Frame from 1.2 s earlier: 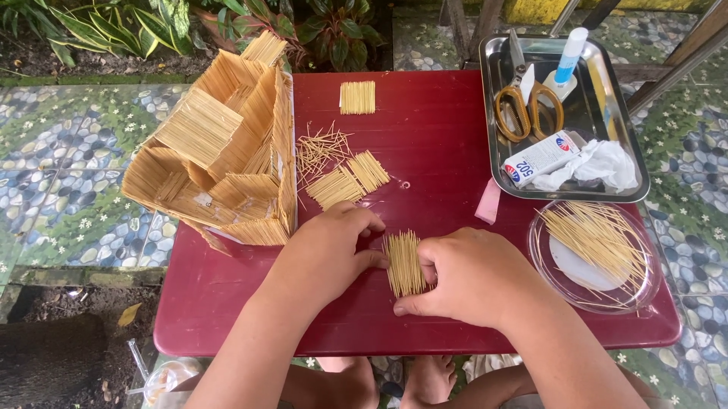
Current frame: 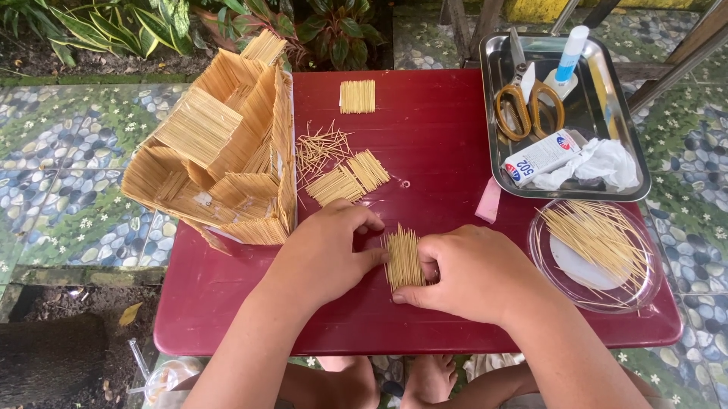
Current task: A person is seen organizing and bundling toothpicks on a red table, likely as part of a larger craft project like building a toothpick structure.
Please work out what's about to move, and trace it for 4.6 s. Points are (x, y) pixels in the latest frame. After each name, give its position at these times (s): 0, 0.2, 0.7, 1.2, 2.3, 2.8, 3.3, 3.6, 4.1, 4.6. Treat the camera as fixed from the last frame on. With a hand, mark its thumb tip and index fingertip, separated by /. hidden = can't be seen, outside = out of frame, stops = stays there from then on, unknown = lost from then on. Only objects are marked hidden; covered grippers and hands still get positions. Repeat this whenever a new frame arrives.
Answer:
left hand: (388, 253)/(380, 230) (385, 256)/(381, 232) (385, 254)/(383, 233) (402, 296)/(384, 221) (406, 299)/(392, 220) (410, 291)/(398, 226) (398, 280)/(394, 227) (390, 273)/(395, 227) (384, 252)/(392, 217) (389, 252)/(395, 217)
right hand: (394, 301)/(442, 285) (395, 301)/(443, 285) (391, 301)/(435, 287) (421, 301)/(448, 269) (414, 301)/(414, 216) (419, 298)/(415, 226) (427, 293)/(421, 234) (428, 281)/(421, 230) (429, 272)/(409, 238) (422, 267)/(406, 237)

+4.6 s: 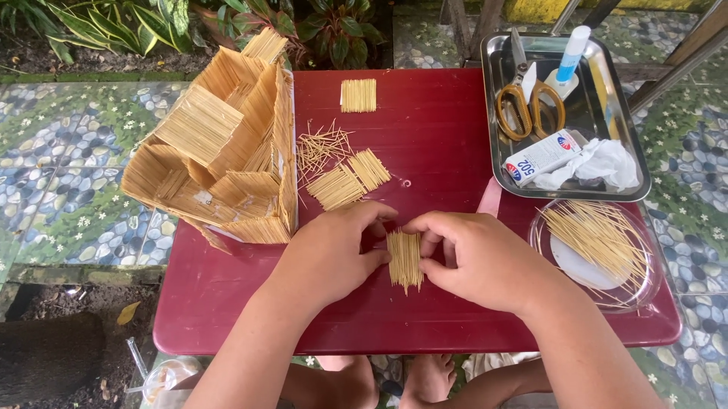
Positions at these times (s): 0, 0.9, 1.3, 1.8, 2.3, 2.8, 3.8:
clear plastic dish of toothpicks: (594, 254) (596, 256) (594, 258) (558, 252) (563, 251) (558, 256) (527, 261)
right hand: (422, 267)/(406, 237) (519, 235)/(528, 243) (535, 246)/(527, 241) (545, 307)/(530, 286) (616, 318)/(606, 297) (618, 274)/(615, 261) (600, 225)/(601, 224)

